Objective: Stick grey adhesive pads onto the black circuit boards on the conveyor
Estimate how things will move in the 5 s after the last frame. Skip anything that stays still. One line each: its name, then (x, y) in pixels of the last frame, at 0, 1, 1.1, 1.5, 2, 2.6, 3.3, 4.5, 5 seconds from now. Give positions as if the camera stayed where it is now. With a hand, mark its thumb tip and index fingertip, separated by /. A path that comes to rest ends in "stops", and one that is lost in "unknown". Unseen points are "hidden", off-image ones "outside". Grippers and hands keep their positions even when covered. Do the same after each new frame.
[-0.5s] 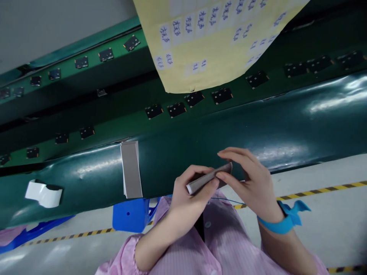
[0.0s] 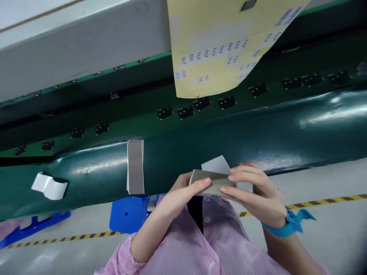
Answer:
grey adhesive pad sheet with white backing: (212, 181) (207, 177) (205, 176) (205, 175) (222, 172) (259, 162) (282, 119) (274, 111) (259, 119)
small grey adhesive pad: hidden hidden hidden hidden (230, 173) (292, 135) (299, 78) stops
left hand: (211, 178)/(215, 179) (214, 189)/(225, 188) (213, 188)/(225, 188) (214, 189)/(226, 186) (226, 180)/(237, 178) (262, 151)/(263, 153) (283, 112)/(276, 118) (291, 114)/(295, 111) (280, 124)/(287, 121)
right hand: (225, 187)/(220, 188) (225, 180)/(219, 180) (225, 181)/(218, 182) (225, 180)/(222, 182) (237, 173)/(231, 174) (302, 135)/(294, 140) (302, 71)/(295, 79) (293, 109)/(291, 109) (281, 121)/(283, 122)

